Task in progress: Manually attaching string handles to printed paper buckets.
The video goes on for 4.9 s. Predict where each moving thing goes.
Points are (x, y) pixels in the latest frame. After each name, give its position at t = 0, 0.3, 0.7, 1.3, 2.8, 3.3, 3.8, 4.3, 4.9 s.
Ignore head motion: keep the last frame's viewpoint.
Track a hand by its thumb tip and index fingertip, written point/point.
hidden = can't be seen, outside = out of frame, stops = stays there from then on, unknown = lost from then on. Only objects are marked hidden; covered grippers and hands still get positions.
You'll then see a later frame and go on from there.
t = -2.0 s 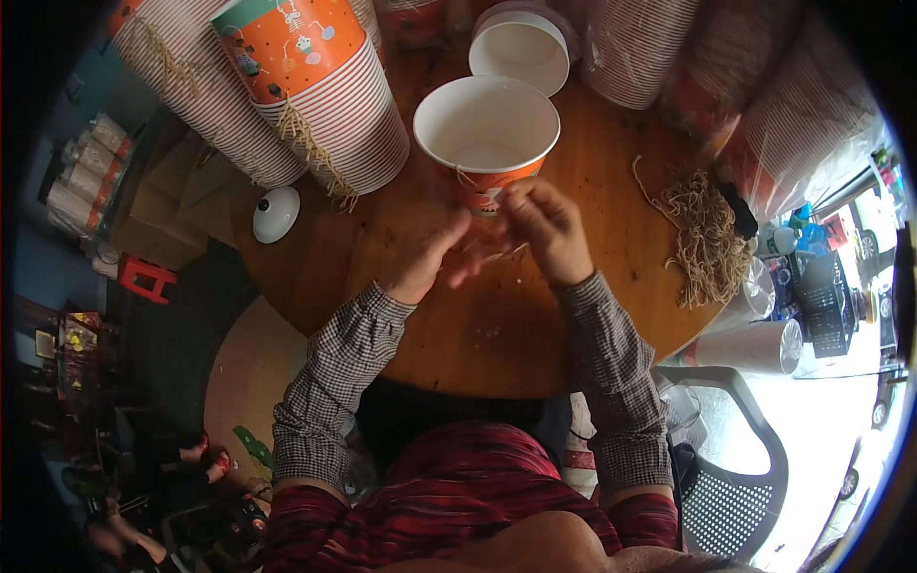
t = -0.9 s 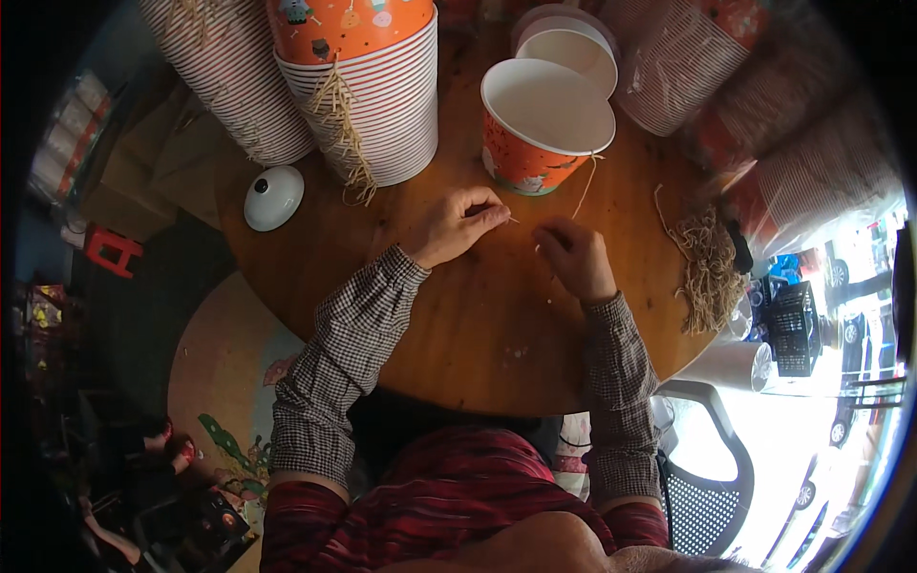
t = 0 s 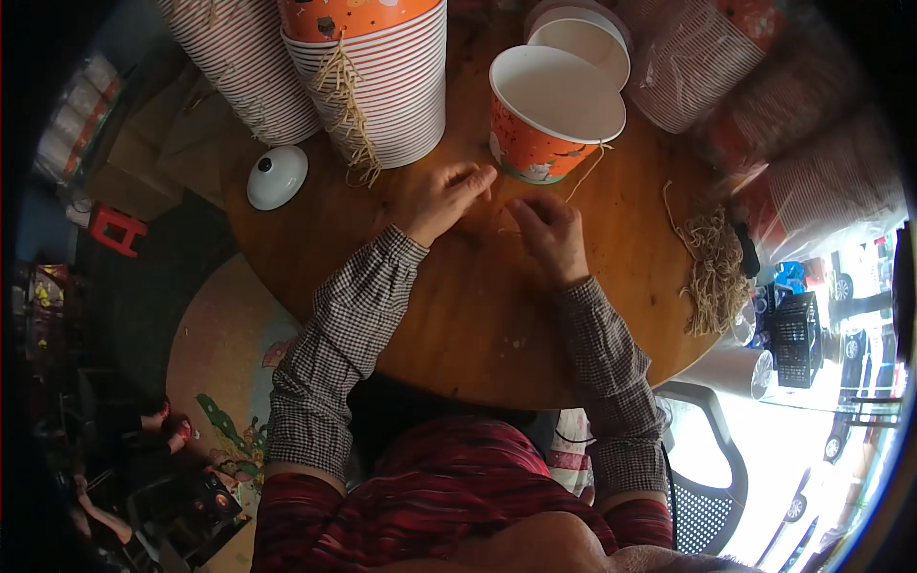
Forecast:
orange printed paper bucket: (553, 115) (553, 115) (553, 115) (553, 115) (553, 115) (553, 115) (572, 130) (553, 129) (505, 132)
twine string handle: (579, 183) (578, 186) (572, 190) (577, 187) (580, 180) (580, 183) (557, 184) (530, 186) (536, 182)
left hand: (494, 170)/(484, 199) (504, 179)/(491, 209) (508, 200)/(500, 215) (507, 185)/(499, 215) (505, 202)/(500, 199) (483, 141)/(496, 112) (628, 182)/(651, 160) (501, 125)/(511, 117) (531, 175)/(549, 156)
right hand: (514, 204)/(512, 205) (513, 208)/(514, 205) (506, 220)/(514, 200) (518, 209)/(519, 207) (517, 213)/(519, 210) (525, 209)/(521, 214) (539, 200)/(544, 185) (547, 197)/(549, 197) (549, 192)/(540, 192)

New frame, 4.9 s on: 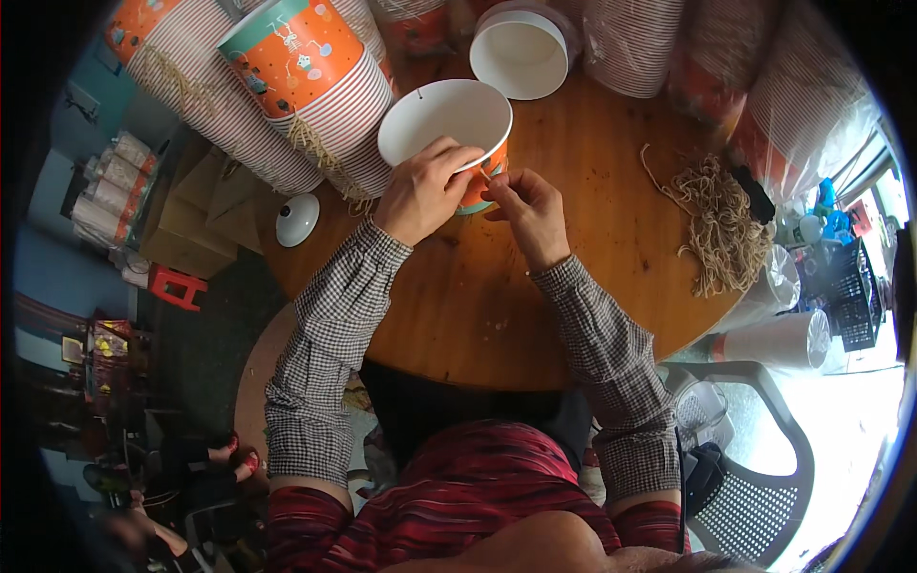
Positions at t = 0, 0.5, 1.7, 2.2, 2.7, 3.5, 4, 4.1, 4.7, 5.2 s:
orange printed paper bucket: (449, 142) (454, 147) (471, 147) (448, 146) (460, 133) (466, 124) (468, 120) (445, 130) (473, 135) (488, 145)
twine string handle: (486, 176) (487, 212) (483, 181) (476, 188) hidden hidden (456, 173) (467, 176) (451, 144) (518, 154)
left hand: (471, 170)/(481, 150) (478, 176)/(488, 156) (474, 186)/(472, 182) (472, 188)/(469, 185) (479, 170)/(477, 154) (480, 180)/(477, 171) (439, 163)/(436, 159) (446, 168)/(445, 164) (434, 146)/(436, 139) (468, 162)/(465, 161)
right hand: (497, 181)/(494, 184) (496, 183)/(493, 188) (495, 189)/(494, 172) (488, 196)/(487, 181) (495, 179)/(492, 170) (486, 178)/(477, 163) (481, 182)/(475, 167) (471, 194)/(464, 180) (491, 177)/(480, 162) (486, 173)/(489, 166)

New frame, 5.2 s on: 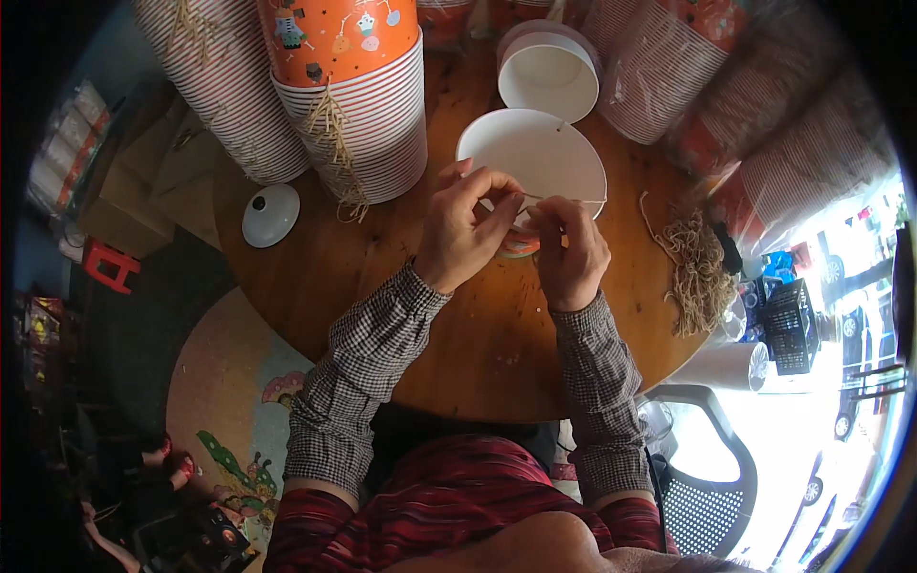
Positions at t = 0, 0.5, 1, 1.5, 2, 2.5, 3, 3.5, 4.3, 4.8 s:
twine string handle: (576, 202) (588, 196) (596, 178) (590, 178) (573, 177) (538, 166) (545, 152) (539, 161) (542, 171) (539, 169)
left hand: (519, 196)/(516, 194) (524, 217)/(521, 217) (518, 204)/(516, 209) (524, 216)/(524, 212) (516, 210)/(521, 206) (533, 185)/(549, 146) (535, 212)/(551, 165) (530, 210)/(535, 174) (516, 210)/(520, 195) (526, 211)/(529, 219)
right hand: (536, 213)/(544, 206) (542, 213)/(553, 204) (562, 207)/(568, 194) (540, 216)/(543, 208) (543, 217)/(545, 213) (537, 221)/(534, 214) (567, 207)/(567, 196) (577, 204)/(578, 199) (558, 215)/(567, 209) (561, 220)/(568, 214)

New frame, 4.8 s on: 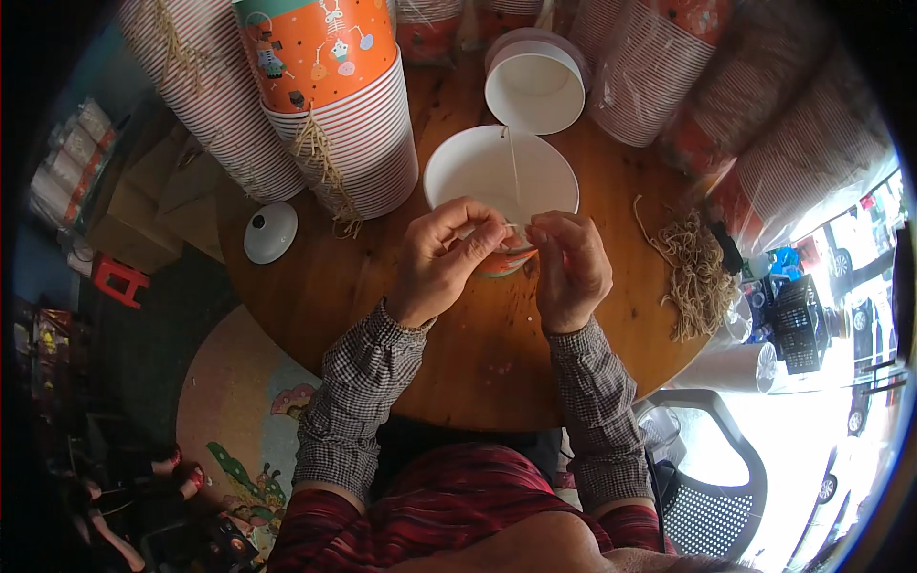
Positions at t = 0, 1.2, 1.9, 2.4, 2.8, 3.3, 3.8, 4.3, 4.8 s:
twine string handle: (516, 179) (526, 194) (535, 187) (528, 188) (525, 184) stops
left hand: (502, 222)/(507, 230) (504, 229)/(505, 240) (519, 246)/(525, 240) (505, 237)/(504, 243) (505, 233)/(515, 227) (511, 238)/(512, 239) (502, 227)/(504, 230) (505, 228)/(507, 223) (505, 229)/(506, 222)
right hand: (542, 228)/(547, 223) (532, 253)/(535, 249) (527, 245)/(531, 237) (548, 229)/(550, 229) (531, 240)/(536, 236) (530, 235)/(526, 216) (515, 239)/(523, 229) (519, 242)/(527, 235) (525, 238)/(530, 230)

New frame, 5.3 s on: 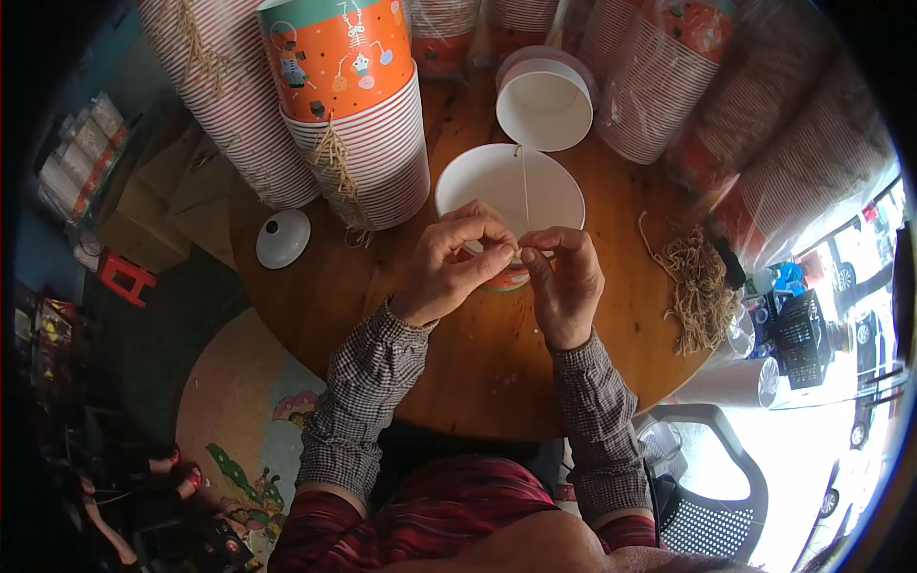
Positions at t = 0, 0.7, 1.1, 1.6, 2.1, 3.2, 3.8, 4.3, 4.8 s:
twine string handle: (526, 198) (533, 201) (528, 201) (528, 203) (547, 212) (557, 218) (559, 221) (598, 216) (595, 197)
left hand: (510, 247)/(511, 249) (516, 252)/(522, 246) (513, 249)/(515, 249) (506, 257)/(508, 260) (512, 264)/(513, 248) (522, 261)/(518, 255) (535, 278)/(533, 270) (511, 265)/(508, 265) (502, 253)/(501, 246)
right hand: (527, 250)/(540, 239) (537, 253)/(536, 245) (541, 250)/(543, 245) (544, 247)/(546, 242) (565, 231)/(564, 232) (560, 237)/(573, 235) (559, 239)/(571, 236) (617, 212)/(621, 212) (604, 210)/(600, 208)

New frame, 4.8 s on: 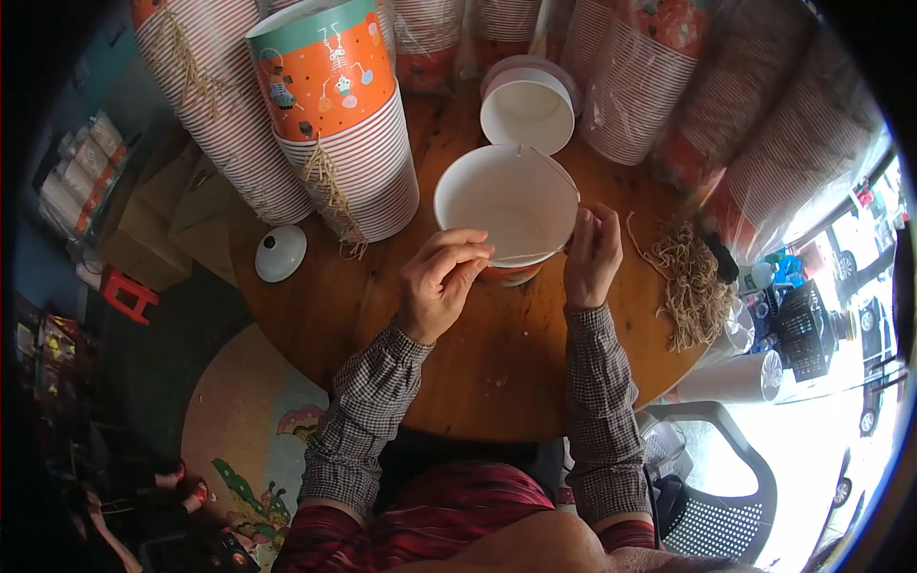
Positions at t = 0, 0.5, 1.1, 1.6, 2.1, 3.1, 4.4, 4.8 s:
orange printed paper bucket: (506, 212) (504, 212) (503, 214) (496, 207) (488, 176) (326, 52) (312, 81) (312, 81)
twine string handle: (577, 198) (567, 240) (523, 259) (516, 260) (503, 213) (329, 142) (300, 163) (300, 163)
left hand: (486, 255)/(484, 249) (505, 268)/(503, 251) (497, 261)/(505, 248) (488, 254)/(497, 237) (462, 235)/(453, 220) (515, 284)/(510, 277) (484, 166)/(478, 154) (493, 129)/(481, 126)
right hand: (586, 210)/(583, 208) (598, 203)/(594, 205) (568, 217)/(568, 211) (572, 210)/(565, 212) (542, 225)/(540, 224) outside (559, 148)/(567, 151) (563, 145)/(573, 149)

